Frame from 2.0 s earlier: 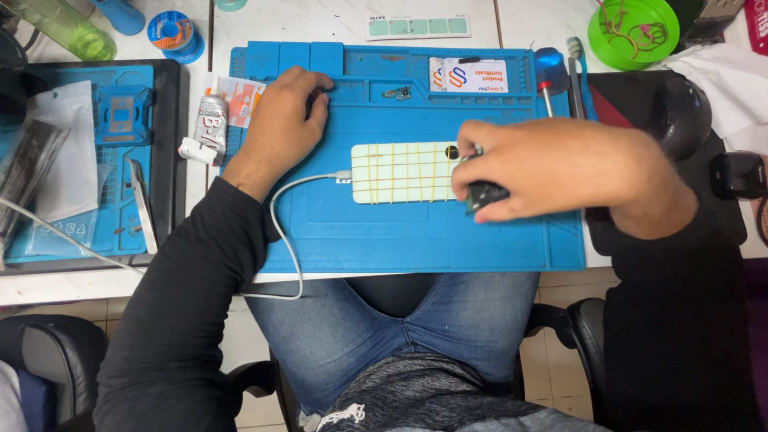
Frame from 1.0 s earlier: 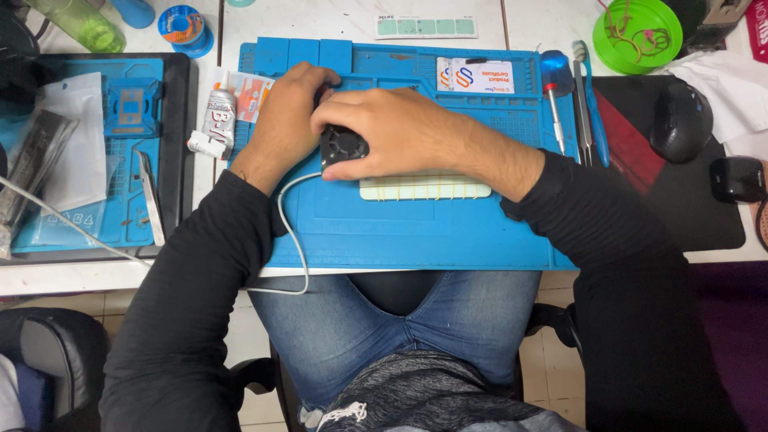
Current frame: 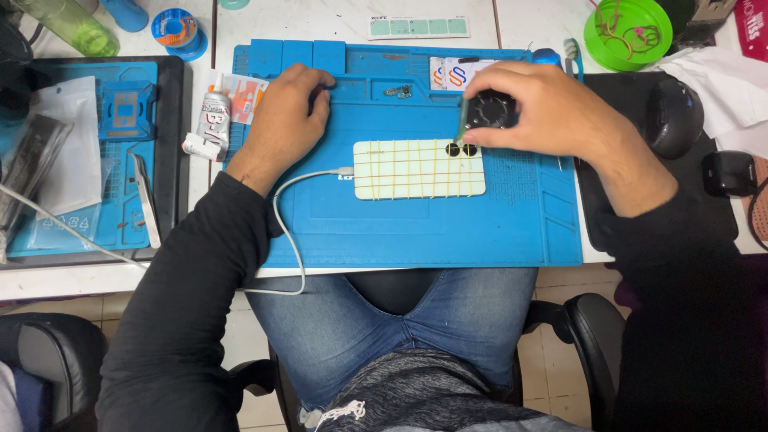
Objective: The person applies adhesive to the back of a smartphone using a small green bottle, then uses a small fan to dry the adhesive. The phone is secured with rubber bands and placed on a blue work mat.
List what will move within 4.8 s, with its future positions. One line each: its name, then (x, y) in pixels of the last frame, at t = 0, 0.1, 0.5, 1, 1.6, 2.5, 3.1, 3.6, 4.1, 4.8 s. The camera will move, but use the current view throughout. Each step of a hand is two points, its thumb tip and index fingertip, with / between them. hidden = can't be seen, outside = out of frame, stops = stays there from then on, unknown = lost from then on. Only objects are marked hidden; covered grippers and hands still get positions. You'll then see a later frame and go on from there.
small black cooling fan: (490, 113) (499, 124) (455, 176) (341, 162) (408, 113) (475, 133) (493, 129) (518, 149) (475, 190) (334, 138)
left hand: (325, 95)/(330, 83) (325, 96)/(330, 84) (327, 95)/(331, 83) (320, 90)/(323, 76) (321, 91)/(324, 78) (402, 161)/(399, 84) (467, 164)/(481, 99) (492, 181)/(500, 120) (451, 222)/(458, 161) (331, 176)/(308, 115)
right hand: (469, 143)/(469, 100) (478, 154)/(478, 113) (439, 206)/(435, 158) (330, 196)/(318, 140) (389, 146)/(386, 93) (457, 169)/(466, 106) (486, 165)/(502, 88) (535, 73)/(542, 48) (521, 80)/(534, 56) (518, 80)/(532, 59)

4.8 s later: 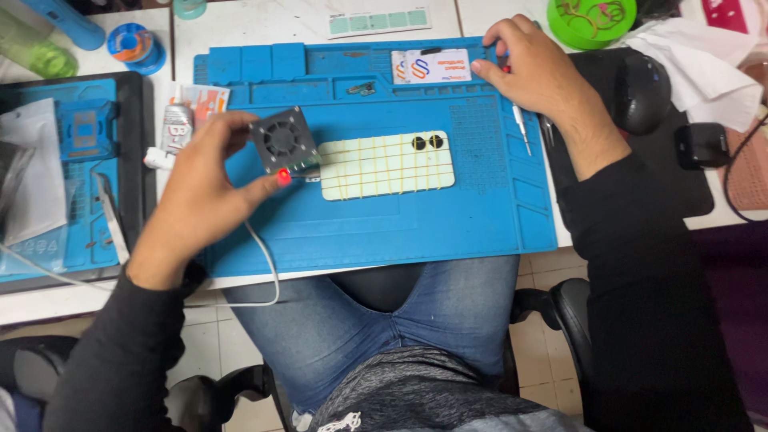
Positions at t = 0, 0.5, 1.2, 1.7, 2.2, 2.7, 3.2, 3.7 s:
small black cooling fan: (286, 142) (368, 86) (477, 138) (433, 182) (313, 183) (283, 110) (412, 92) (481, 148)
left hand: (287, 180)/(257, 121) (358, 128)/(343, 62) (452, 176)/(455, 111) (407, 219)/(411, 155) (305, 222)/(282, 162) (285, 152)/(251, 92) (403, 136)/(386, 69) (462, 188)/(460, 126)
right hand: (477, 68)/(490, 45) (497, 50)/(492, 45) stops

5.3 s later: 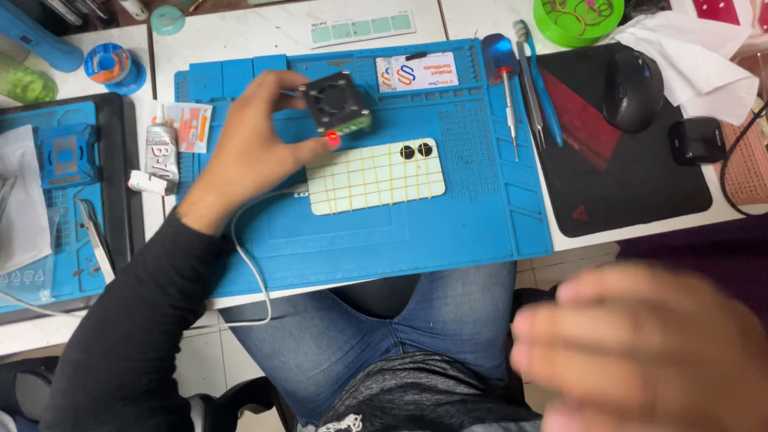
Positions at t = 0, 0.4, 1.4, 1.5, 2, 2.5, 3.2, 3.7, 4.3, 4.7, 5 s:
small black cooling fan: (337, 103) (434, 111) (266, 178) (262, 164) (356, 123) (452, 146) (373, 206) (265, 167) (385, 112) (447, 128) (453, 164)
silver precision screwdriver with red cap: (510, 115) (510, 115) (509, 112) (516, 112) (538, 97) (542, 127) stops
left hand: (329, 146)/(304, 85) (419, 156)/(408, 87) (266, 221)/(237, 158) (260, 208)/(228, 146) (348, 169)/(327, 102) (435, 186)/(427, 121) (360, 248)/(349, 184) (268, 209)/(234, 150) (377, 154)/(357, 86) (434, 170)/(422, 101) (436, 205)/(433, 138)

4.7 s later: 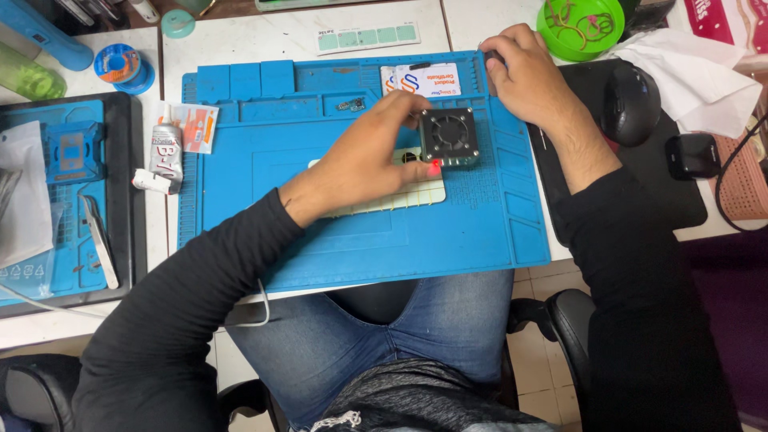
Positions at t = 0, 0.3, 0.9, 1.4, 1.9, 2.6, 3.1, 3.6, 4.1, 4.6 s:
small black cooling fan: (450, 136) (455, 170) (385, 205) (286, 191) (293, 140) (432, 131) (452, 173) (402, 193) (317, 190) (289, 145)
left hand: (436, 176)/(426, 109) (438, 211)/(436, 145) (371, 248)/(364, 183) (288, 232)/(259, 170) (292, 183)/(265, 120) (422, 173)/(409, 105) (437, 212)/(434, 149) (384, 231)/(379, 168) (314, 229)/(289, 168) (290, 186)/(260, 128)

